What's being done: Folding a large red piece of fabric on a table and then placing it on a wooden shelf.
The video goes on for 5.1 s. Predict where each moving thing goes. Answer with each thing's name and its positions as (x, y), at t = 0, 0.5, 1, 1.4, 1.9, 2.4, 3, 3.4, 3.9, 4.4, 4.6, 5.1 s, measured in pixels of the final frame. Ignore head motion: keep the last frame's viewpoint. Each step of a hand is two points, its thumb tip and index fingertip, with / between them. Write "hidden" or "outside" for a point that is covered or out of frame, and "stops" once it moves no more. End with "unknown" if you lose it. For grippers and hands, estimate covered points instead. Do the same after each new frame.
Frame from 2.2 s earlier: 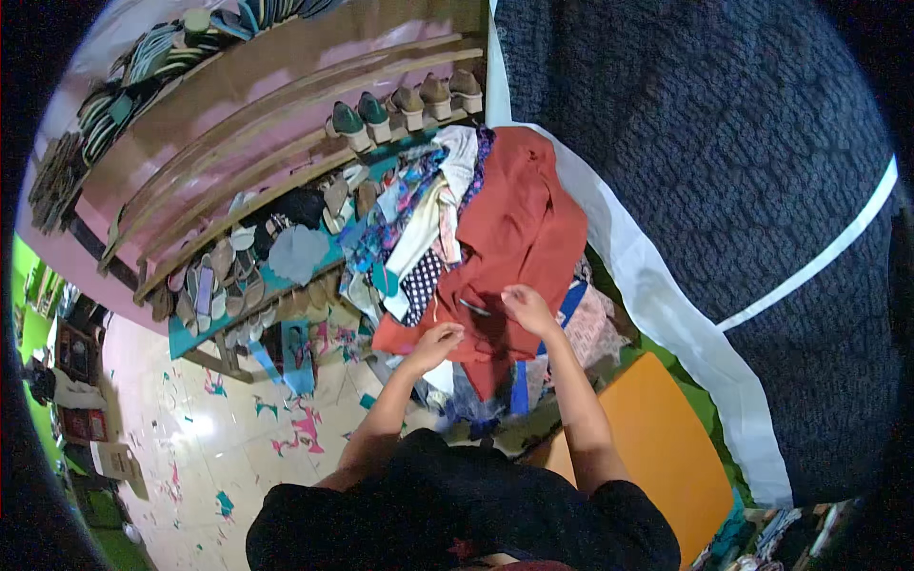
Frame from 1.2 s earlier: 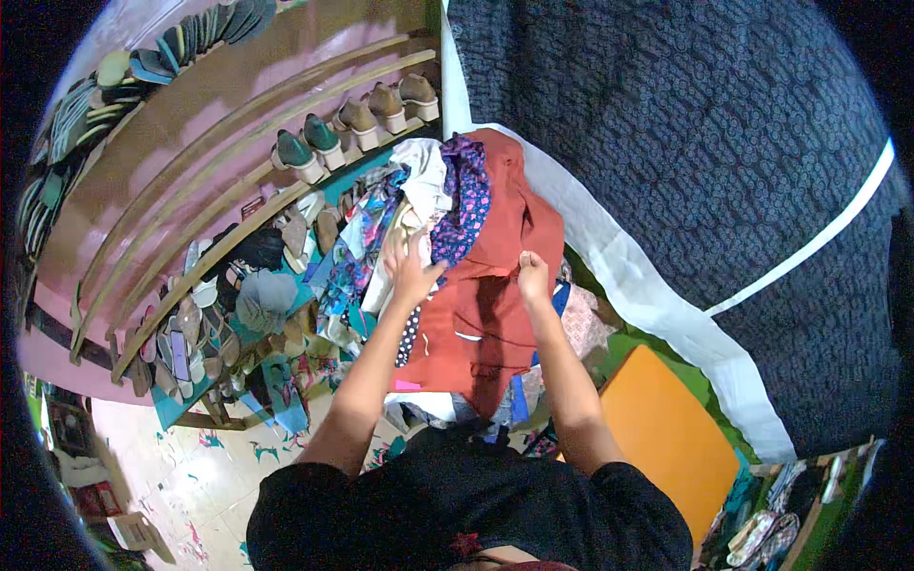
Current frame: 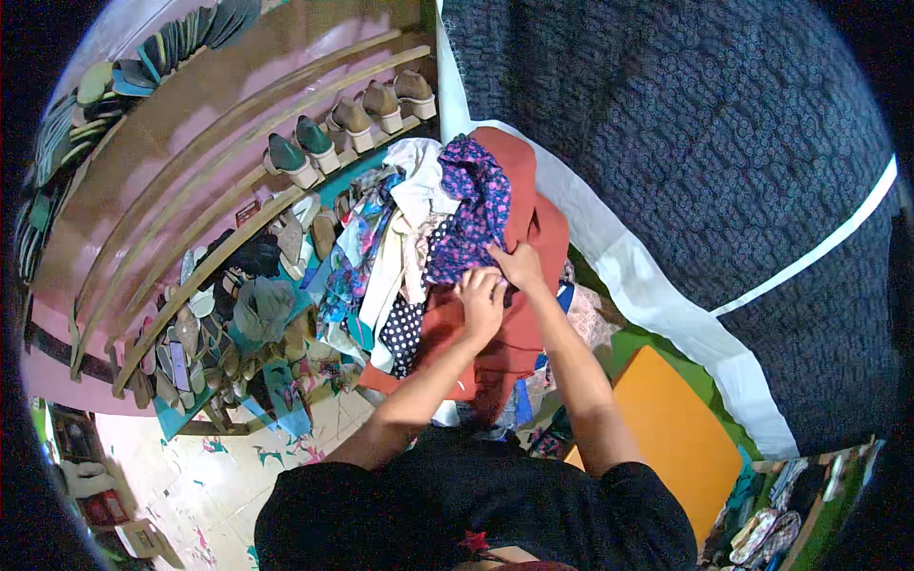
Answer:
large red fabric: (511, 307) (511, 307) (495, 312) (508, 319) (507, 340) (507, 340) (512, 302) (517, 291) (548, 299) (546, 315) (544, 335) (527, 300)
purple floral fabric: (470, 211) (483, 214) (479, 211) (496, 224) (488, 243) (478, 229) (448, 229) (470, 180) stops
black and yellow patterned fabric: hidden hidden hidden hidden hidden (501, 246) (507, 238) (507, 222) (481, 224) (469, 256) (467, 263) (467, 263)
left hand: (504, 283)/(500, 281) (462, 270)/(445, 235) (433, 263)/(446, 248) (499, 282)/(507, 275) (460, 286)/(471, 270) (476, 248)/(467, 238) (503, 259)/(499, 232) (458, 232)/(473, 216) (438, 215)/(433, 215) (436, 257)/(435, 228) (529, 261)/(506, 273) (551, 313)/(547, 295)
right hand: (495, 244)/(514, 255) (525, 227)/(534, 236) (507, 268)/(521, 223) (501, 252)/(507, 221) (503, 253)/(493, 245) (491, 300)/(478, 291) (536, 235)/(535, 234) (582, 242)/(576, 248) (648, 295)/(643, 284) (656, 316)/(648, 298) (607, 344)/(598, 324) (579, 332)/(568, 342)

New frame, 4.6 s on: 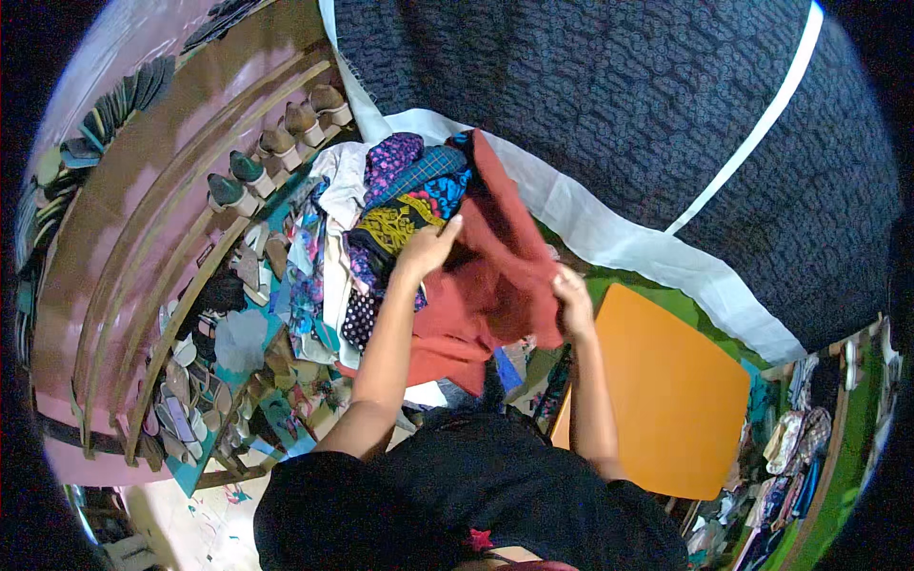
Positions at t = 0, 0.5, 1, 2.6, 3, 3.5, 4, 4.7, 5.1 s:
large red fabric: (488, 285) (470, 261) (509, 299) (614, 334) (620, 365) (612, 356) (611, 361) (630, 375) (631, 376)
black and yellow patterned fabric: (391, 228) (391, 228) (391, 228) (355, 237) (364, 240) stops
blue plaid fabric: (424, 171) (424, 171) (424, 171) (447, 214) (455, 232) stops
left hand: (458, 222)/(444, 241) (498, 268)/(490, 252) (504, 280)/(503, 260) (403, 245)/(392, 209) (412, 240)/(395, 206) (388, 243)/(384, 232) (504, 333)/(496, 314) (619, 438)/(626, 412) (611, 427)/(604, 409)
right hand: (553, 279)/(540, 263) (527, 277)/(522, 291) (552, 249)/(551, 236) (795, 377)/(798, 357) (740, 378)/(754, 395) (633, 369)/(658, 373) (627, 376)/(650, 371) (670, 410)/(687, 390) (678, 402)/(694, 385)

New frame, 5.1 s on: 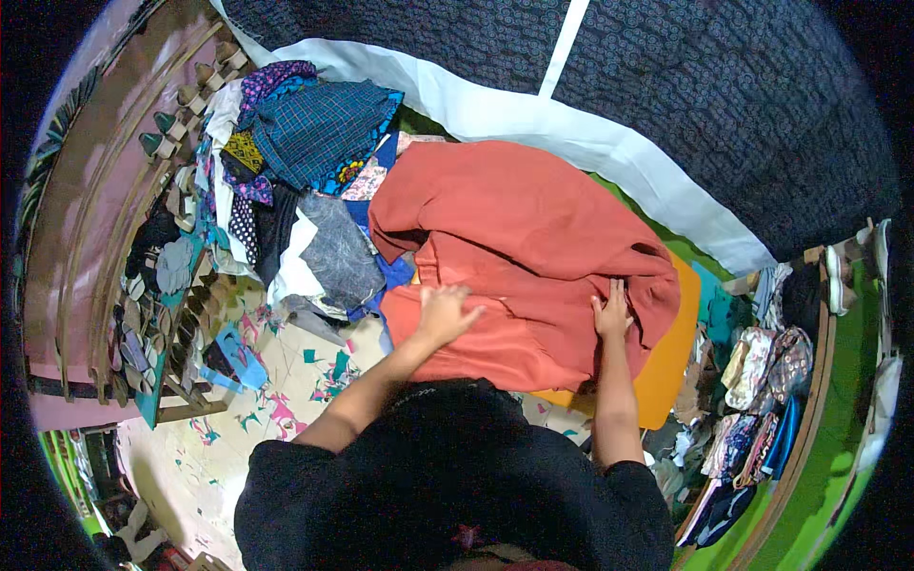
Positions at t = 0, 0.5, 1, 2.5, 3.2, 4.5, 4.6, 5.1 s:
large red fabric: (517, 260) (518, 269) (514, 288) (540, 278) (558, 272) (567, 276) (564, 276) (582, 285)
left hand: (480, 314)/(473, 293) (456, 298)/(445, 257) (444, 308)/(446, 300) (482, 241)/(484, 244) (483, 114)/(493, 119) (541, 284)/(539, 267) (534, 276)/(532, 266) (558, 178)/(553, 176)
right hand: (594, 300)/(615, 281) (564, 326)/(580, 314) (558, 390)/(586, 386) (612, 337)/(648, 344) (686, 327)/(693, 321) (650, 297)/(668, 292) (652, 299)/(665, 295) (686, 271)/(696, 266)

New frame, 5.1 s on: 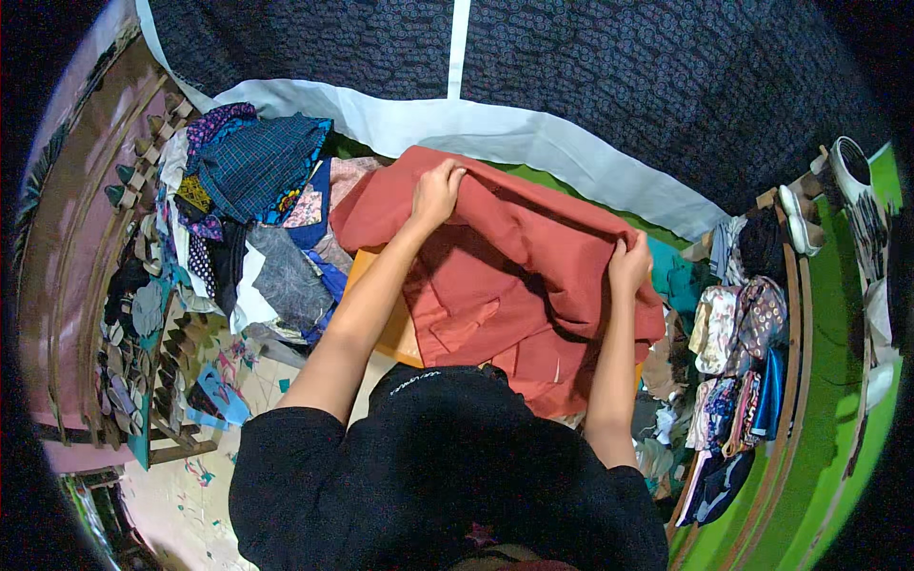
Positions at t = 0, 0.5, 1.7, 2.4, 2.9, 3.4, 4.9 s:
large red fabric: (507, 271) (492, 277) (487, 279) (475, 301) (475, 334) (464, 355) (486, 264)
left hand: (463, 171)/(460, 171) (436, 301)/(435, 285) (382, 247)/(390, 243) (381, 340)/(370, 328) (334, 360)/(349, 344) (305, 323)/(323, 310) (379, 276)/(355, 265)
right hand: (620, 240)/(632, 233) (562, 316)/(582, 291) (497, 330)/(530, 294) (526, 344)/(536, 321) (531, 371)/(536, 354) (564, 393)/(556, 374) (535, 322)/(561, 308)

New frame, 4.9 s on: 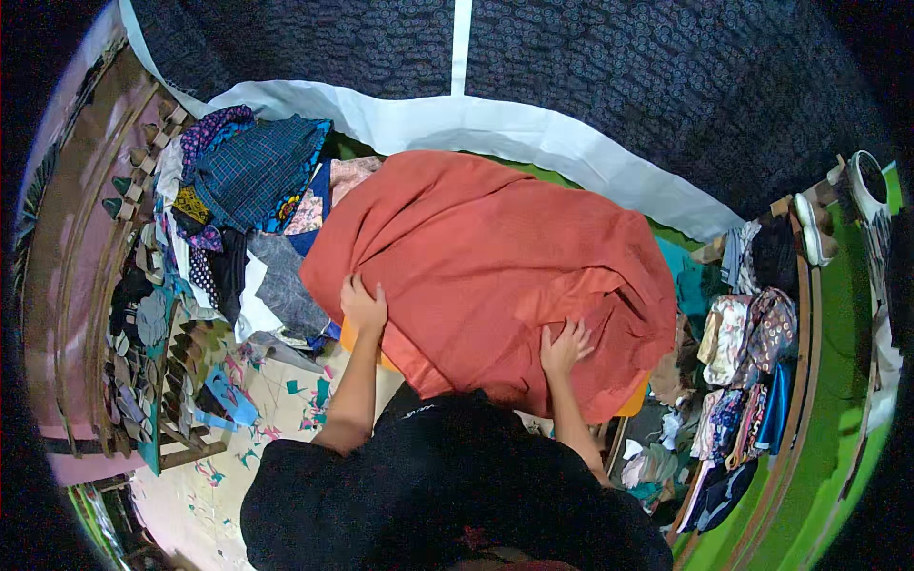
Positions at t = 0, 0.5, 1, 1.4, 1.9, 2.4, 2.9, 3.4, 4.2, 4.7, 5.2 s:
large red fabric: (493, 271) (489, 279) (479, 277) (478, 283) (474, 284) (489, 297) (493, 282) (504, 257) (519, 151) (535, 168) (535, 181)
left hand: (383, 285)/(358, 273) (351, 274)/(363, 283) (284, 200)/(294, 193) (321, 246)/(313, 218) (373, 294)/(383, 280) (465, 406)/(478, 377) (383, 333)/(381, 319) (395, 298)/(389, 281) (457, 84)/(452, 52) (386, 102)/(394, 90) (407, 110)/(414, 95)
right hand: (543, 330)/(570, 316) (433, 373)/(430, 339) (454, 380)/(445, 359) (469, 371)/(464, 358) (453, 382)/(482, 362) (566, 397)/(575, 389) (533, 383)/(553, 373) (553, 315)/(561, 301) (659, 133)/(658, 130) (700, 190)/(702, 183) (685, 225)/(690, 210)

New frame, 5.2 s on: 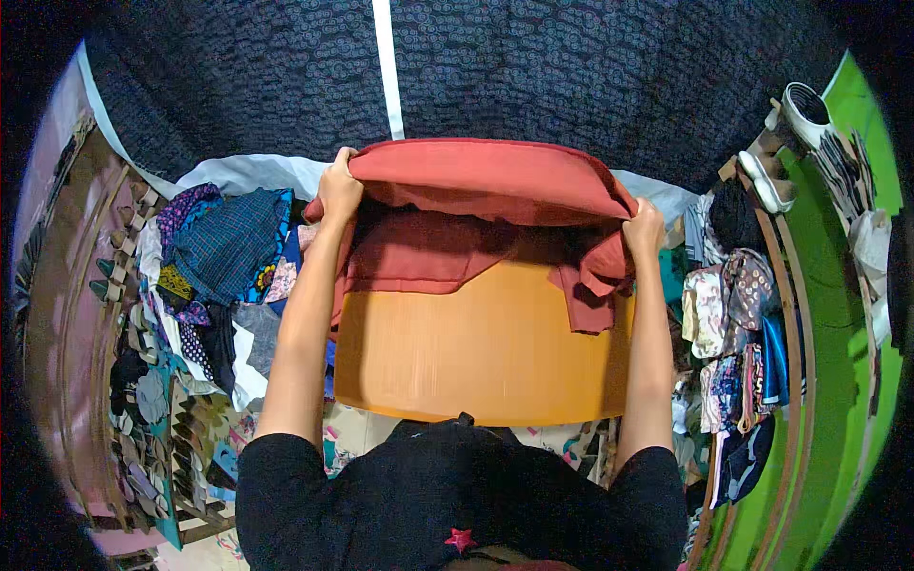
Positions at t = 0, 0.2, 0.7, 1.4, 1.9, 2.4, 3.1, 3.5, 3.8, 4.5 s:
large red fabric: (478, 211) (491, 213) (477, 242) (459, 279) (452, 319) (414, 252) (436, 286) (446, 289) (443, 290) (457, 285)
left hand: (352, 169)/(356, 155) (377, 199)/(381, 184) (441, 285)/(432, 260) (409, 347)/(408, 336) (359, 415)/(352, 403) (278, 223)/(278, 206) (372, 324)/(361, 325) (402, 325)/(397, 305) (377, 286)/(372, 282) (494, 338)/(494, 294)
right hand: (633, 215)/(634, 199) (618, 212)/(625, 199) (613, 217)/(619, 208) (620, 270)/(621, 258) (592, 371)/(591, 346) (606, 149)/(601, 138) (574, 216)/(579, 219) (535, 303)/(537, 292) (563, 303)/(564, 289) (555, 344)/(567, 344)

